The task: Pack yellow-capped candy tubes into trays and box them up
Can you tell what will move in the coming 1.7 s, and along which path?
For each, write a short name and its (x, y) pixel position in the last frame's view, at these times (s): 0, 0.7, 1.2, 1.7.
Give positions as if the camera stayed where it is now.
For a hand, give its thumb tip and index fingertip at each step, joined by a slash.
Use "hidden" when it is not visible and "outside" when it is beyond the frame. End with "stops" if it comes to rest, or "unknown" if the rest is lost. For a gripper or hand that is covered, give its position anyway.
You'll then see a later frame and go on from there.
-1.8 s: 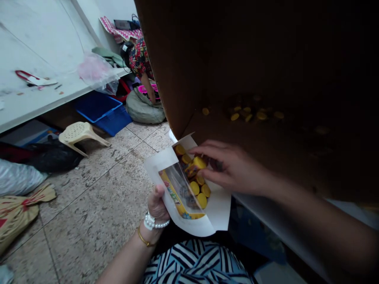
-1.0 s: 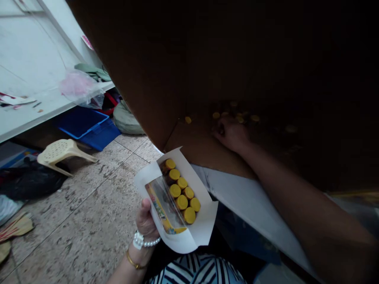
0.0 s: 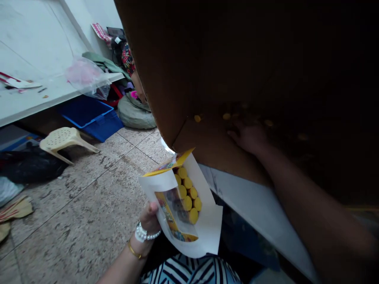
white and yellow windowed candy box: (186, 209) (191, 212) (175, 193) (176, 202)
right hand: (227, 130)/(226, 123) (179, 178)/(180, 174) (246, 121)/(250, 122) (232, 141)/(230, 135)

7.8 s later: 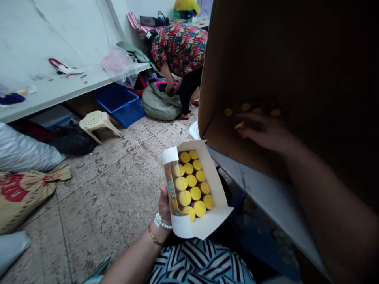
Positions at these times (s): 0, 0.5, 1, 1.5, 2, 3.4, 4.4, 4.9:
white and yellow windowed candy box: (193, 189) (200, 196) (206, 202) (198, 192) (192, 177) (200, 186) (194, 176) (197, 186)
yellow-capped candy tube: (240, 127) (192, 157) (199, 160) (183, 162) hidden hidden hidden hidden
yellow-capped candy tube: hidden hidden hidden hidden (253, 125) (223, 188) (218, 181) (217, 191)
yellow-capped candy tube: hidden hidden hidden hidden hidden hidden (210, 165) (211, 179)
right hand: (240, 128)/(237, 119) (190, 167)/(193, 156) (195, 166)/(200, 167) (260, 118)/(259, 120) (255, 128)/(258, 122) (255, 124)/(250, 119) (219, 165)/(220, 162) (211, 174)/(201, 166)

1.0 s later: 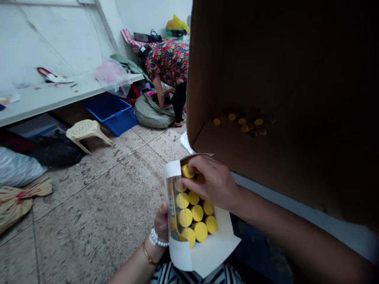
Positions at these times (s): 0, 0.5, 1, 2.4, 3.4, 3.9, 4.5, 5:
white and yellow windowed candy box: (197, 213) (188, 203) (182, 188) (190, 197) (184, 187) (188, 197) (178, 190) (187, 196)
yellow-capped candy tube: (188, 171) (174, 172) hidden hidden hidden hidden hidden hidden
yellow-capped candy tube: hidden hidden (239, 134) (211, 198) (207, 191) (206, 201) (198, 197) (209, 202)
yellow-capped candy tube: hidden hidden hidden hidden (199, 175) (200, 189) (192, 186) (202, 189)
yellow-capped candy tube: (217, 121) (217, 121) (217, 121) (217, 121) (217, 121) (217, 121) (218, 131) (201, 157)
left hand: (168, 200)/(183, 197) (167, 200)/(175, 195) (153, 182)/(176, 168) (160, 191)/(175, 180) (154, 184)/(170, 173) (163, 189)/(176, 181) (151, 188)/(168, 175) (157, 190)/(176, 179)
right hand: (184, 177)/(189, 178) (243, 129)/(243, 130) (241, 138)/(244, 132) (241, 134)/(237, 129) (208, 175)/(209, 172) (200, 184)/(191, 177) (215, 138)/(215, 133) (200, 166)/(193, 145)

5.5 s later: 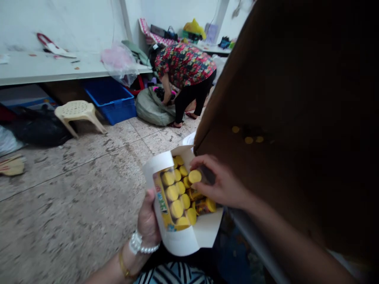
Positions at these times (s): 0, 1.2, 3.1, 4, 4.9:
white and yellow windowed candy box: (184, 199) (199, 220) (189, 209) (189, 223) (184, 218)
yellow-capped candy tube: (206, 206) (224, 229) (211, 224) (216, 241) hidden
yellow-capped candy tube: (197, 193) (218, 212) (205, 208) (210, 222) (200, 216)
yellow-capped candy tube: (195, 178) (212, 195) (200, 194) (205, 204) (199, 202)
yellow-capped candy tube: hidden (238, 148) (196, 181) (200, 189) (196, 188)
left hand: (151, 189)/(171, 177) (165, 200)/(188, 194) (162, 197)/(180, 189) (162, 202)/(183, 194) (154, 207)/(173, 202)
right hand: (197, 184)/(191, 169) (235, 152)/(235, 140) unknown

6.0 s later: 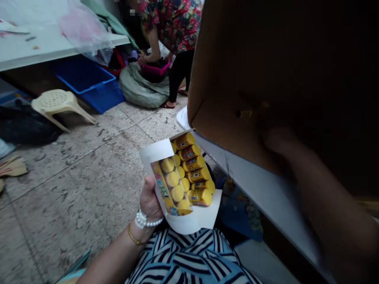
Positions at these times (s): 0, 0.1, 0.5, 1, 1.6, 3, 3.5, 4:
white and yellow windowed candy box: (181, 181) (180, 178) (186, 183) (185, 181) (186, 179) (185, 179) (181, 181) (169, 218)
yellow-capped candy tube: (201, 197) (200, 194) (205, 194) (202, 194) (202, 191) (200, 191) (196, 198) (185, 246)
yellow-capped candy tube: hidden hidden (201, 177) (198, 180) (198, 178) (196, 178) (192, 184) (181, 224)
yellow-capped candy tube: (244, 114) (244, 114) (244, 114) (225, 124) (193, 165) (191, 166) (187, 172) (175, 209)
left hand: (150, 175)/(166, 169) (151, 174)/(166, 167) (159, 175)/(171, 169) (156, 173)/(172, 165) (162, 171)/(173, 165) (160, 172)/(170, 168) (155, 174)/(171, 168) (134, 206)/(165, 190)

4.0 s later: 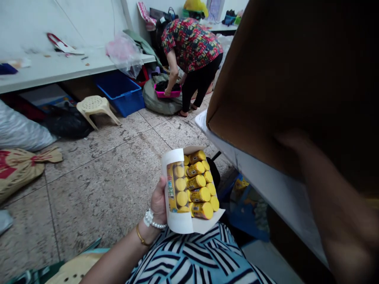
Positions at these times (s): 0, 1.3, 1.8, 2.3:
white and yellow windowed candy box: (191, 189) (231, 223) (312, 229) (295, 197)
yellow-capped candy tube: (203, 211) (238, 250) hidden hidden
yellow-capped candy tube: (200, 195) (240, 228) hidden hidden
yellow-capped candy tube: (197, 182) (249, 219) hidden hidden
left hand: (166, 176)/(188, 170) (203, 189)/(236, 203) unknown
right hand: (270, 130)/(272, 132) (293, 245)/(255, 199) (352, 271)/(327, 214) (369, 206)/(317, 190)

